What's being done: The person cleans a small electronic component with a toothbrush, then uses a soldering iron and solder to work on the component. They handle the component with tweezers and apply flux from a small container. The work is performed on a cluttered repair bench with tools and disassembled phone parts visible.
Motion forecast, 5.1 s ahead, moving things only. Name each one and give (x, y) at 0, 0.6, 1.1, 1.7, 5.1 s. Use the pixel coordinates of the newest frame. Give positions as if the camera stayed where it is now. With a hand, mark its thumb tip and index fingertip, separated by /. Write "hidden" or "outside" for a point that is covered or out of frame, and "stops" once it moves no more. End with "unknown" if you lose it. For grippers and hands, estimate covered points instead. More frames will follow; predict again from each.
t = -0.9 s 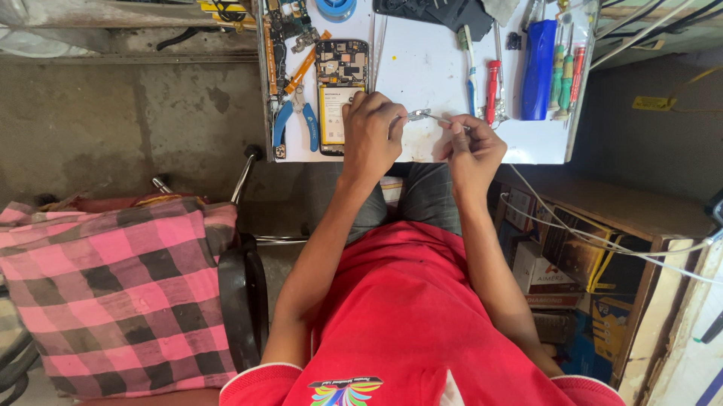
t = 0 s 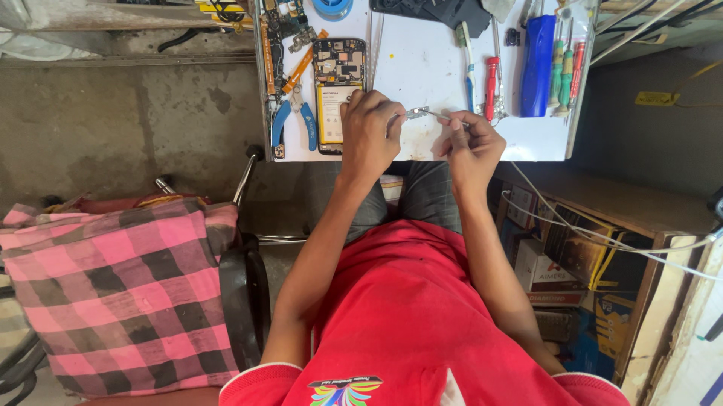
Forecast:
thin metal pick tool: (442, 116) (443, 115) (442, 97) (423, 10) (392, 30)
right hand: (454, 121)/(450, 116) (457, 120)/(453, 117) (461, 108)/(462, 105) (436, 30)/(443, 30) outside

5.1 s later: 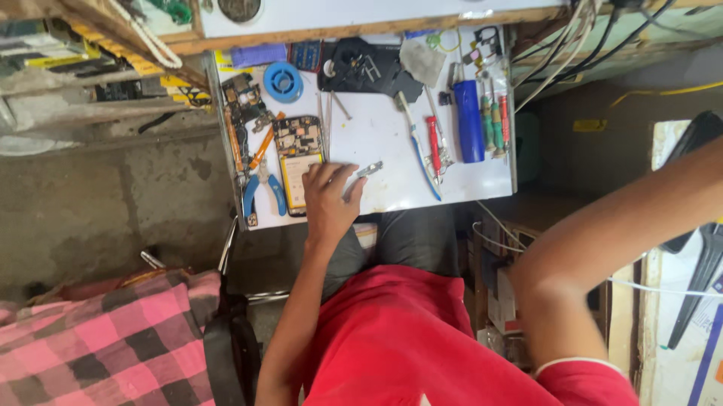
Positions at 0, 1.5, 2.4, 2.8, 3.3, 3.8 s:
yellow soldering iron: hidden hidden (532, 111) (521, 154) (502, 153) (493, 151)
small phone circuit board: (368, 170) (372, 166) (374, 155) stops
left hand: (363, 181)/(357, 168) (366, 176)/(359, 164) (369, 164)/(362, 151) (367, 165)/(359, 151) (369, 167)/(361, 152) (368, 168)/(364, 157)
right hand: (710, 120)/(704, 140) (698, 51)/(702, 64) (584, 123)/(574, 115) (543, 179)/(553, 170) (535, 170)/(530, 163) (514, 166)/(517, 159)

